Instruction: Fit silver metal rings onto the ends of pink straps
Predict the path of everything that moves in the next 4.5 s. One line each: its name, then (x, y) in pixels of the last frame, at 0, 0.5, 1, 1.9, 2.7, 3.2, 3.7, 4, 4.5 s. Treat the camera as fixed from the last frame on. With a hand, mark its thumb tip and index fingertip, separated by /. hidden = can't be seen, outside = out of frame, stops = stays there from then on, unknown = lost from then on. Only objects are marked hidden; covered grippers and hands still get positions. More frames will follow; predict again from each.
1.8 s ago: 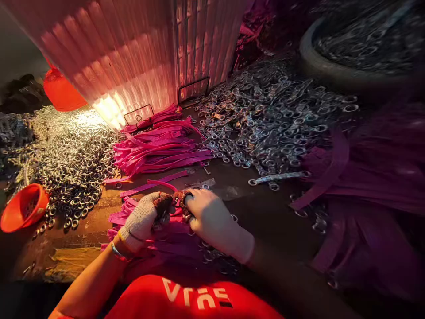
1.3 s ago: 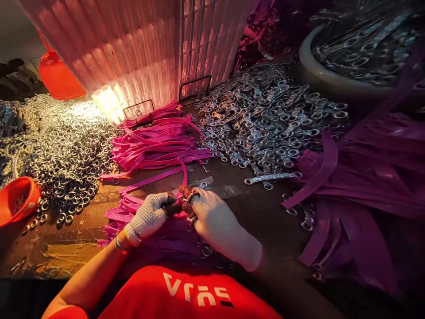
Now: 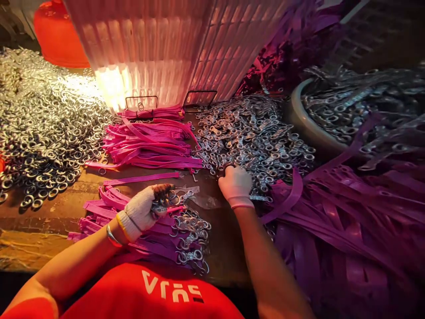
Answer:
handful of silver metal rings: (159, 207) (158, 211) (156, 220) hidden (150, 223) (152, 229) (159, 229) hidden hidden
silver metal ring clasp: (224, 172) (185, 199) (175, 212) (177, 206) (172, 203) (183, 211) (182, 211) (181, 204) (180, 210)
left hand: (168, 189)/(173, 187) (170, 192)/(173, 196) (176, 197)/(181, 208) unknown
right hand: (226, 173)/(226, 172) (191, 205)/(181, 194) (184, 206)/(174, 197) (190, 210)/(178, 195) (178, 200)/(177, 199) (181, 209)/(182, 201) (183, 213)/(179, 200) (193, 216)/(182, 198) (189, 223)/(191, 224)

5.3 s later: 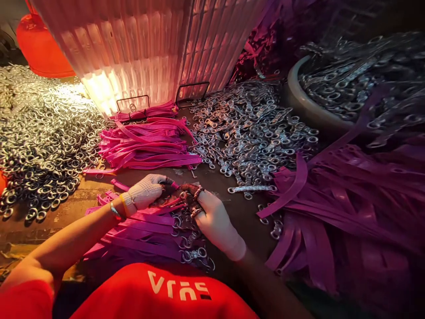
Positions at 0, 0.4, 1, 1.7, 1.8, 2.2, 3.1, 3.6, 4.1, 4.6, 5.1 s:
pink strap: (166, 188) (168, 199) (170, 206) (166, 208) (166, 209) (172, 205) hidden hidden hidden hidden hidden
silver metal ring clasp: hidden hidden hidden hidden hidden hidden (166, 205) (181, 204) (176, 203) (188, 192) (193, 188)
left hand: (175, 188)/(174, 193) (176, 200)/(169, 207) (169, 203)/(172, 208) (168, 210)/(170, 215) (169, 210)/(170, 215) (173, 212)/(177, 215) (176, 209)/(183, 202) (180, 205)/(184, 209) (179, 204)/(171, 215) (191, 174)/(192, 175) unknown
right hand: (193, 204)/(178, 194) (191, 212)/(185, 212) (190, 208)/(184, 206) (185, 214)/(184, 211) (184, 214)/(184, 211) (190, 207)/(192, 204) (174, 218)/(169, 220) (188, 203)/(179, 187) (185, 215)/(173, 201) (205, 191)/(197, 193) (207, 197)/(195, 186)

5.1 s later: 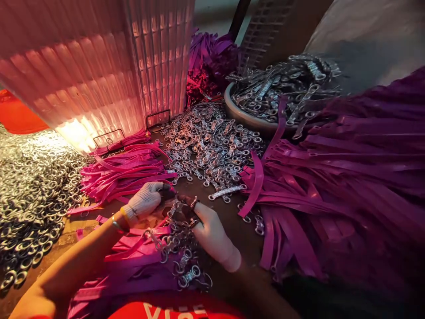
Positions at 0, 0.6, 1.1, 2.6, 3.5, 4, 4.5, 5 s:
pink strap: (143, 192) (138, 199) (134, 202) (130, 229) hidden hidden hidden hidden
silver metal ring clasp: (174, 208) (169, 219) (168, 218) hidden hidden hidden hidden hidden
silver metal ring clasp: hidden hidden hidden (190, 165) (156, 224) (155, 229) (159, 230) (161, 227)
right hand: (188, 214)/(175, 205) (180, 234)/(177, 233) (180, 226)/(174, 221) (191, 173)/(190, 172) (157, 226)/(152, 217) (162, 226)/(151, 212) (167, 242)/(157, 236) (171, 244)/(174, 245)

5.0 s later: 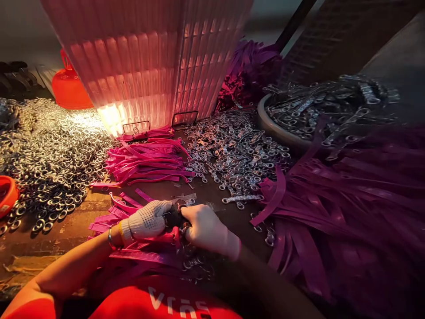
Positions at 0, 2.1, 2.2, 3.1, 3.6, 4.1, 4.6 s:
pink strap: hidden (164, 213) (164, 216) (160, 205) (157, 200) (148, 194) (148, 194)
silver metal ring clasp: hidden hidden hidden hidden hidden (216, 174) (190, 197)
left hand: (170, 220)/(173, 222) (166, 199)/(160, 212) (167, 201)/(161, 213) (166, 216)/(167, 223) (144, 199)/(141, 203) (165, 204)/(174, 198) (173, 209)/(173, 208)
right hand: (183, 226)/(186, 227) (181, 216)/(169, 211) (181, 220)/(172, 217) (176, 223)/(173, 219) (190, 222)/(193, 220) (218, 179)/(219, 178) (203, 201)/(190, 191)

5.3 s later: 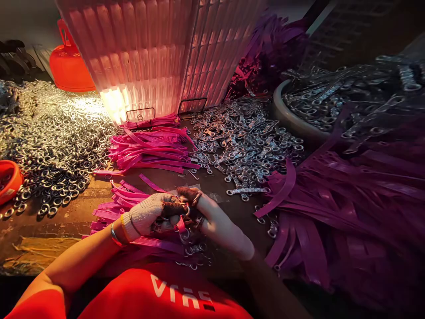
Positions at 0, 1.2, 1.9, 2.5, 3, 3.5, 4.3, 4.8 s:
pink strap: hidden (169, 164) (158, 191) (162, 197) (165, 195) hidden hidden hidden
handful of silver metal rings: (161, 221) hidden hidden hidden (144, 215) (156, 210) (165, 209) (173, 209)
silver metal ring clasp: (183, 205) (193, 190) (181, 201) (176, 207) hidden hidden hidden hidden
silver metal ring clasp: hidden hidden hidden hidden (215, 166) (202, 178) (185, 220) (193, 197)
left hand: (187, 206)/(179, 215) (178, 176)/(181, 174) (171, 210)/(170, 215) (165, 214)/(167, 222) (163, 195)/(166, 201) (169, 195)/(177, 204) (176, 229)/(172, 233) (195, 188)/(187, 197)
right hand: (190, 212)/(175, 193) (201, 196)/(192, 194) (186, 209)/(183, 211) (178, 218)/(178, 215) (218, 171)/(217, 171) (211, 182)/(199, 173) (187, 227)/(191, 234) (198, 204)/(192, 206)

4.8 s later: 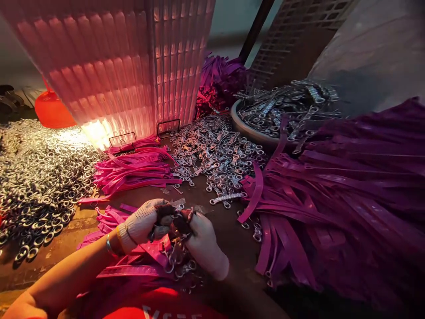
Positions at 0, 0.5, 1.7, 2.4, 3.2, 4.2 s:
pink strap: hidden (153, 176) (134, 210) hidden hidden hidden
handful of silver metal rings: (155, 230) hidden hidden (135, 230) hidden hidden
silver metal ring clasp: (175, 215) (184, 196) (156, 232) hidden hidden hidden
silver metal ring clasp: hidden hidden hidden (179, 172) (155, 221) (169, 205)
left hand: (174, 206)/(168, 216) (179, 187)/(178, 190) (150, 240)/(149, 249) (136, 203)/(153, 216) (153, 231)/(154, 217) (161, 171)/(164, 169)
right hand: (181, 222)/(176, 224) (192, 202)/(182, 195) (161, 245)/(161, 240) (184, 176)/(182, 174) (163, 232)/(156, 231) (173, 208)/(165, 204)

